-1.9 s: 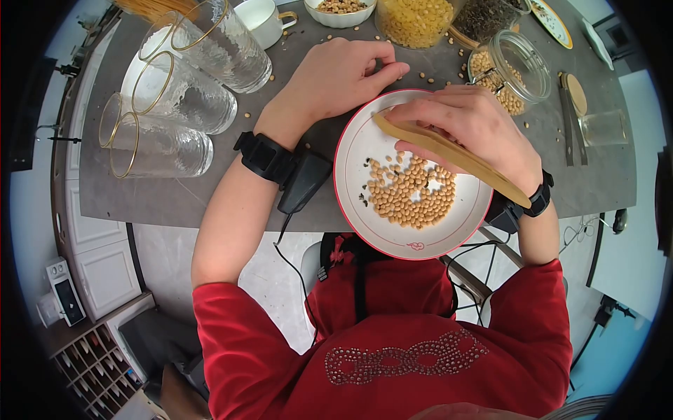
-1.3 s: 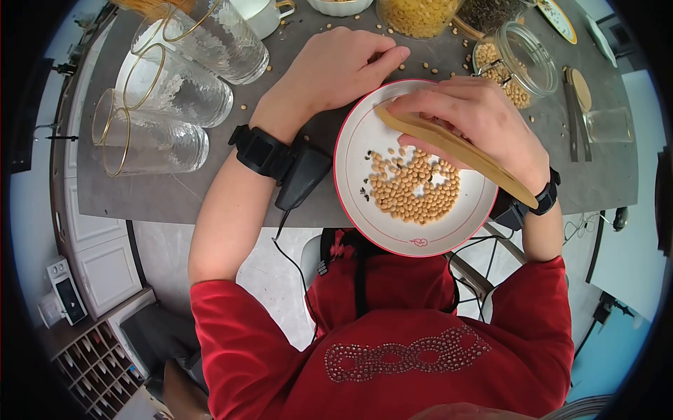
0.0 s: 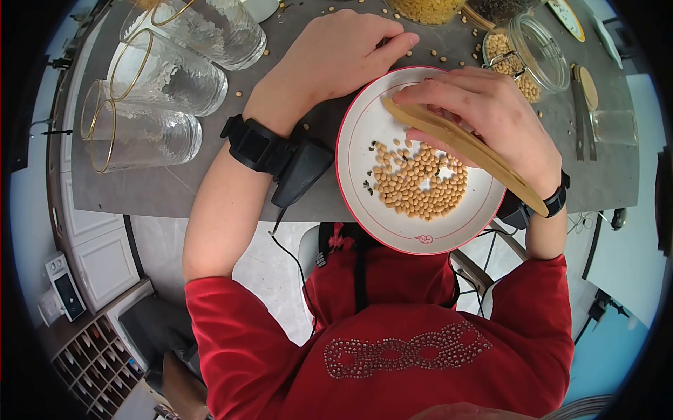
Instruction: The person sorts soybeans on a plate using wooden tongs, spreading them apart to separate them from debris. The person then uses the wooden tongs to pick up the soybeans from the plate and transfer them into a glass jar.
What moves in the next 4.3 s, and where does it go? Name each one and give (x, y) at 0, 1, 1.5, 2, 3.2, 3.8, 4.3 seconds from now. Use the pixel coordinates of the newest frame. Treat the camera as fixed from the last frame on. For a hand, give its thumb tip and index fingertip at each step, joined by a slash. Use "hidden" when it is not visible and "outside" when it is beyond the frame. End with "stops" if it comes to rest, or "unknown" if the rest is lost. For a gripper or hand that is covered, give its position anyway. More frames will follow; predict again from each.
right hand: (430, 133)/(415, 100) (421, 143)/(409, 101) stops

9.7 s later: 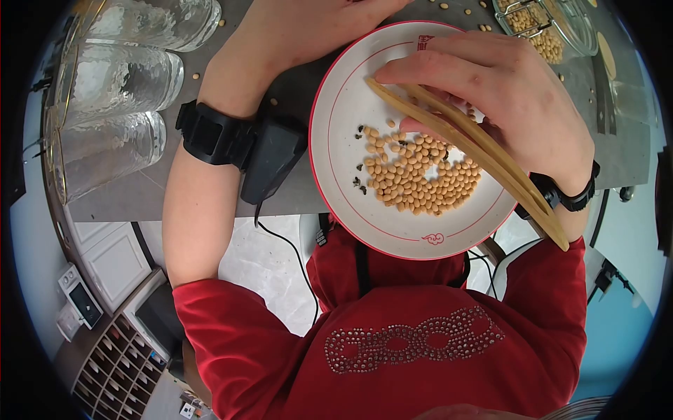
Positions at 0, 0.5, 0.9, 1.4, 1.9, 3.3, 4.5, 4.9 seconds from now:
right hand: (421, 133)/(401, 79) (420, 133)/(401, 80) (420, 133)/(401, 79) (410, 135)/(390, 78) (412, 135)/(395, 83) (425, 120)/(404, 74) stops

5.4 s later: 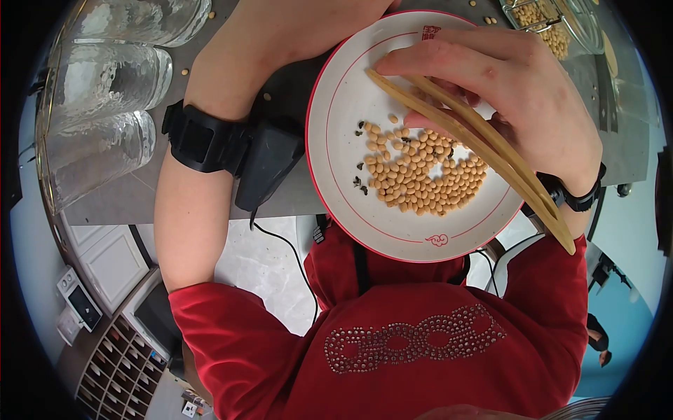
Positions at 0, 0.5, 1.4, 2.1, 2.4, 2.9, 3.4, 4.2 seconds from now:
wooden tongs: (484, 142) (482, 148) (466, 155) (468, 154) (473, 151) (478, 144) stops
right hand: (419, 124)/(391, 71) (422, 127)/(394, 74) (423, 144)/(393, 78) (413, 137)/(385, 77) (418, 126)/(390, 72) (420, 118)/(393, 64) (419, 119)/(393, 66) (422, 110)/(400, 66)

